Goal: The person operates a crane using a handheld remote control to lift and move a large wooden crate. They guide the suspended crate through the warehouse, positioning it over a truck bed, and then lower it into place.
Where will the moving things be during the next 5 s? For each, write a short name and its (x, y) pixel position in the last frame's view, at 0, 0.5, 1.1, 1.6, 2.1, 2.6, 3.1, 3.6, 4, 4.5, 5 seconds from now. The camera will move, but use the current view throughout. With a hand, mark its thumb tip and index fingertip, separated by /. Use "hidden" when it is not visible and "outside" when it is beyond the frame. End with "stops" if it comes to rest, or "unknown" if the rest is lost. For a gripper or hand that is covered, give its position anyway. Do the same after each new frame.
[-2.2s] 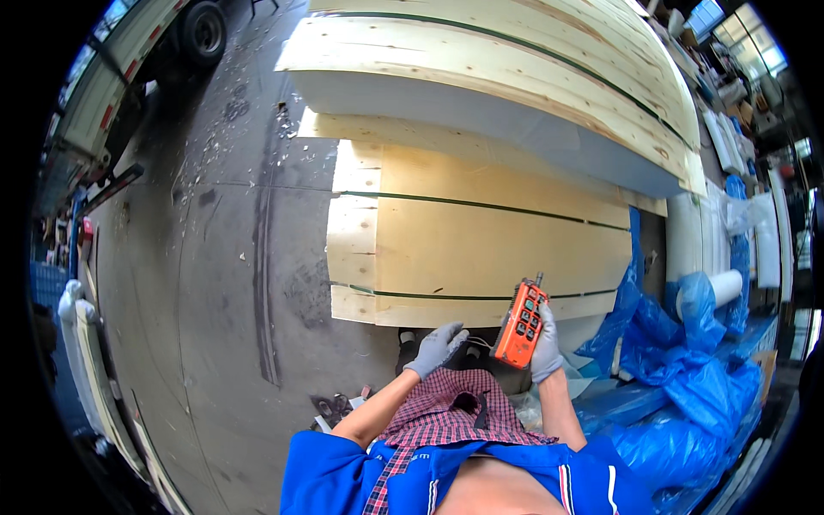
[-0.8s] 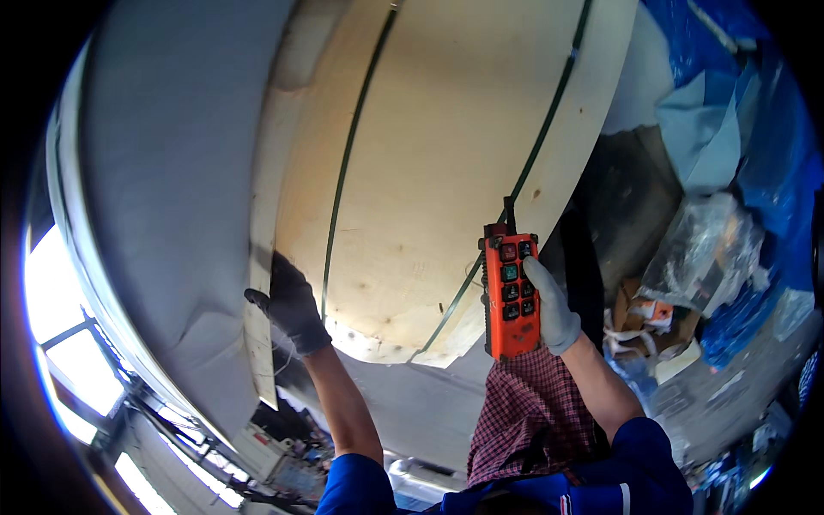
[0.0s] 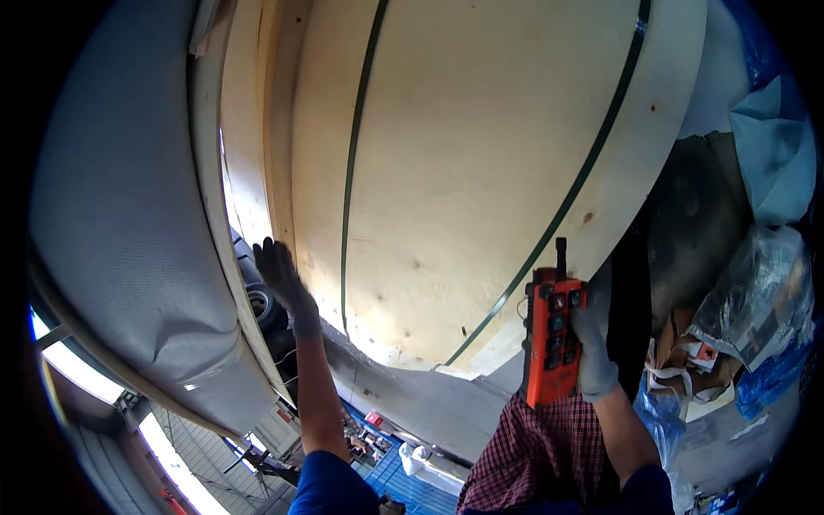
orange crane remote control: (555, 337) (578, 287) (563, 281) (446, 309) (265, 474) outside outside outside outside outside (462, 495)
strapped plywood crate with grey wrapped sides: (116, 206) (116, 206) (116, 206) (116, 206) (116, 206) (116, 206) (116, 206) (108, 255) (121, 221) (120, 234) (119, 221)
long wooden spacer beam: (278, 116) (281, 55) (252, 67) hidden hidden hidden hidden hidden hidden hidden (109, 303)
left hand: (283, 249)/(260, 239) (284, 132)/(261, 144) (265, 128)/(242, 142) (356, 270)/(339, 267) (334, 398)/(337, 384) (309, 431)/(317, 413) (245, 417)/(242, 411) (188, 345)/(154, 347) (174, 335)/(157, 326) (158, 328)/(138, 324) (130, 321)/(118, 317)
right hand: (580, 309)/(545, 299) (601, 257)/(565, 253) (582, 245)/(549, 245) (474, 266)/(441, 256) (245, 486)/(244, 423) outside/(222, 497) outside/(211, 499) outside/(191, 504) outside outside/(373, 480) outside/(472, 444)

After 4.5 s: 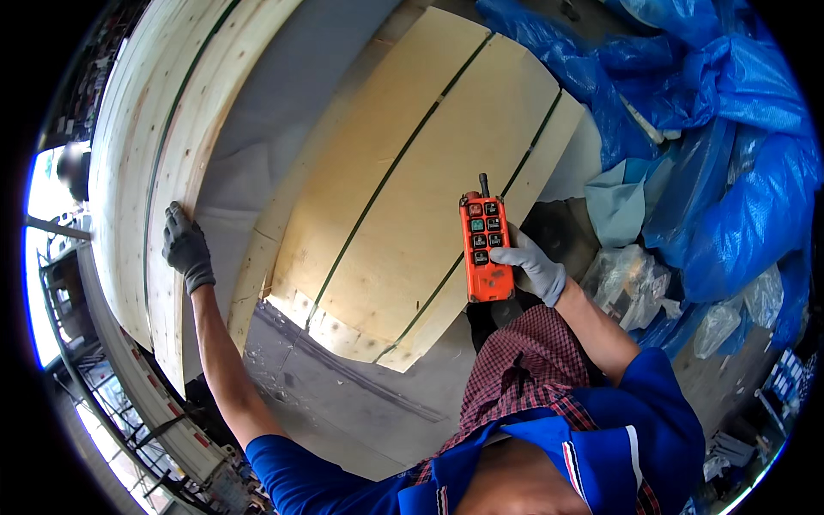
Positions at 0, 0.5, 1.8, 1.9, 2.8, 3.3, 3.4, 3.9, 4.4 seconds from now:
orange crane remote control: (487, 247) (507, 244) (430, 214) (420, 204) (410, 198) (409, 199) (410, 200) (412, 199) (419, 208)
strapped plywood crate with grey wrapped sides: (187, 129) (178, 121) (168, 238) stops
long wooden spacer beam: hidden (337, 123) (337, 123) (296, 189) (294, 158) (286, 154) (286, 154) (278, 174) (278, 174)
left hand: (189, 221)/(174, 203) (171, 193)/(160, 180) (315, 216)/(298, 202) (305, 209)/(284, 201) (269, 196)/(261, 199) (262, 215)/(248, 206) (263, 214)/(250, 204) (295, 214)/(273, 214) (432, 317)/(413, 312)
right hand: (497, 254)/(481, 224) (514, 252)/(504, 220) (434, 203)/(425, 199) (422, 194)/(414, 192) (409, 192)/(407, 188) (409, 195)/(407, 187) (409, 194)/(407, 187) (412, 192)/(410, 186) (417, 198)/(413, 202)

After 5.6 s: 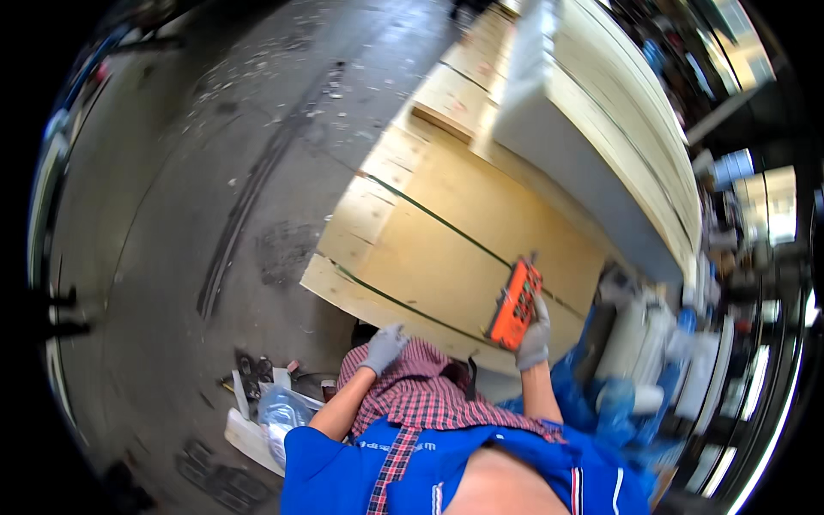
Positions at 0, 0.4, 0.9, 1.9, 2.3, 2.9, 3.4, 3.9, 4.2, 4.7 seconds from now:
orange crane remote control: (515, 305) (544, 327) (543, 343) (531, 354) (525, 352) (520, 348) (523, 334) (538, 326) (530, 328) (524, 325)
strapped plywood crate with grey wrapped sides: (605, 135) (605, 135) (605, 135) (605, 135) (605, 135) (605, 135) (605, 135) (552, 173) (546, 173) (541, 170)
left hand: (410, 337)/(402, 327) (413, 341)/(406, 326) (421, 351)/(413, 337) (426, 347)/(426, 332) (435, 354)/(430, 337) (474, 267)/(463, 261) (480, 172)/(473, 188) (484, 142)/(469, 155) (491, 137)/(487, 149) (487, 135)/(488, 143)
right hand: (539, 299)/(521, 287) (568, 326)/(556, 314) (561, 333)/(550, 327) (548, 348)/(538, 343) (544, 345)/(530, 337) (543, 338)/(531, 327) (545, 328)/(532, 314) (558, 325)/(545, 311) (550, 325)/(537, 312) (546, 319)/(531, 306)

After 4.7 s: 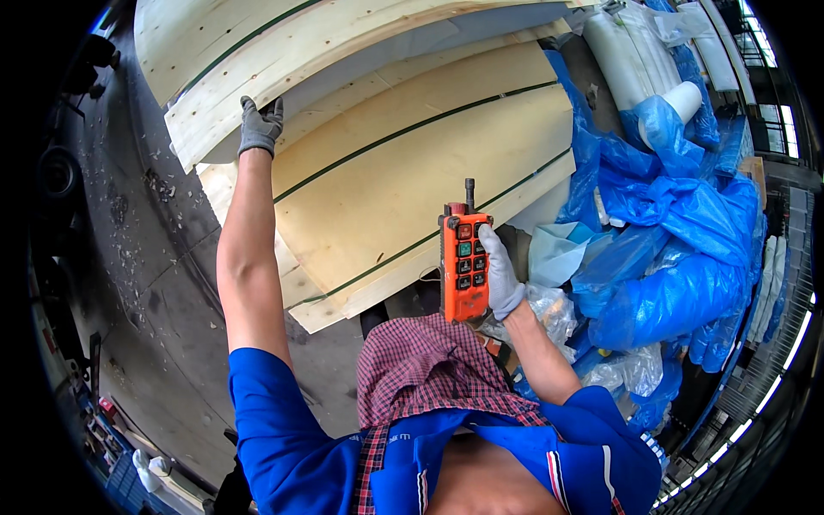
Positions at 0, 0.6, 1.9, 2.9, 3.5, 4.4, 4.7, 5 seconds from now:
orange crane remote control: (465, 267) (461, 271) (462, 260) (464, 258) (467, 243) (468, 250) stops
strapped plywood crate with grey wrapped sides: (335, 28) (324, 18) (278, 18) (259, 30) stops
left hand: (242, 97)/(256, 94) (244, 91)/(252, 87) (201, 90)/(208, 87) (177, 120)/(184, 117) (166, 133)/(173, 132) (161, 135)/(166, 134) (163, 131)/(170, 129) (162, 129)/(167, 126)
right hand: (486, 229)/(455, 229) (489, 238)/(460, 235) (492, 227)/(460, 222) (484, 268)/(468, 223) (487, 252)/(467, 210) (478, 268)/(465, 217) (460, 257)/(456, 226) (466, 253)/(457, 224)

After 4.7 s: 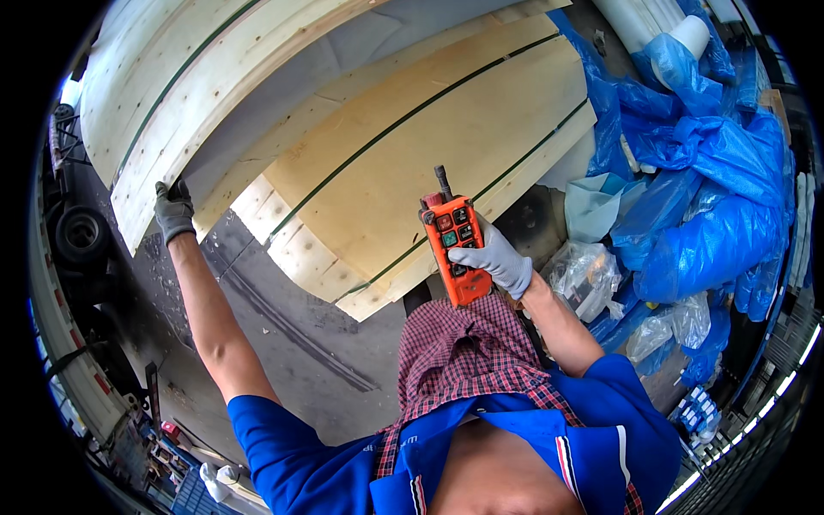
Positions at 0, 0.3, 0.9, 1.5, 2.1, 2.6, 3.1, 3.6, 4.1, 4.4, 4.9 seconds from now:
orange crane remote control: (458, 250) (458, 248) (459, 237) (459, 224) (455, 216) (460, 222) (437, 226) (418, 272) (399, 345) (368, 375) (323, 421)
strapped plywood crate with grey wrapped sides: (219, 67) (219, 64) (228, 61) (239, 66) (278, 36) (310, 12) (273, 4) outside stops
left hand: (158, 184)/(163, 181) (156, 183)/(160, 179) (163, 188)/(169, 185) (161, 199)/(168, 194) (173, 193)/(177, 185) (230, 181)/(221, 184) (221, 177)/(230, 177) (388, 349)/(390, 350) (423, 381)/(428, 381) (412, 396)/(416, 395) (372, 426)/(372, 422)
right hand: (451, 256)/(446, 219) (458, 250)/(447, 217) (475, 228)/(451, 201) (473, 205)/(451, 192) (463, 188)/(448, 192) (467, 194)/(449, 197) (444, 192)/(424, 201) (411, 241)/(394, 247) (381, 329)/(374, 331) (349, 362)/(346, 366) (303, 413)/(307, 414)

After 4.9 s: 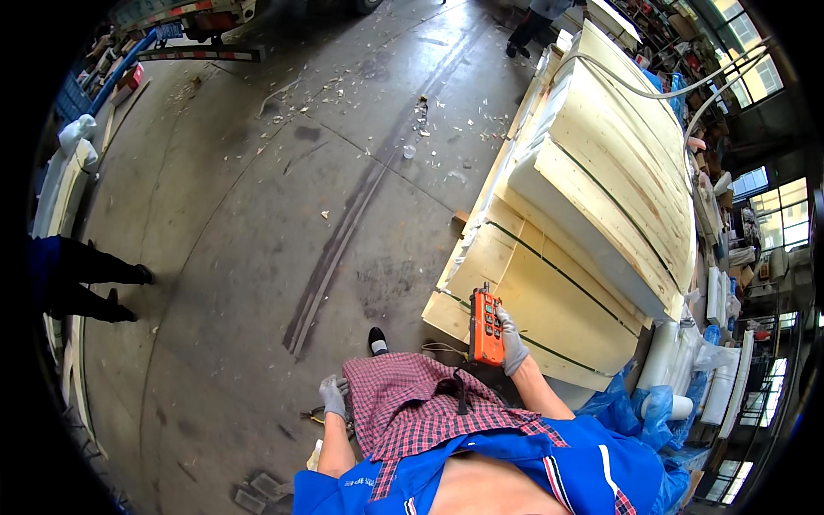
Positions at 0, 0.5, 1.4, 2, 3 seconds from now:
orange crane remote control: (487, 327) (494, 319) (433, 283) (462, 262) (483, 193)
left hand: (334, 377)/(334, 375) (351, 372)/(354, 369) (274, 304)/(273, 298) (295, 265)/(297, 262) (348, 180)/(351, 182)
right hand: (500, 306)/(484, 310) (510, 299)/(490, 302) (449, 269)/(435, 263) (479, 253)/(469, 242) (498, 188)/(488, 179)

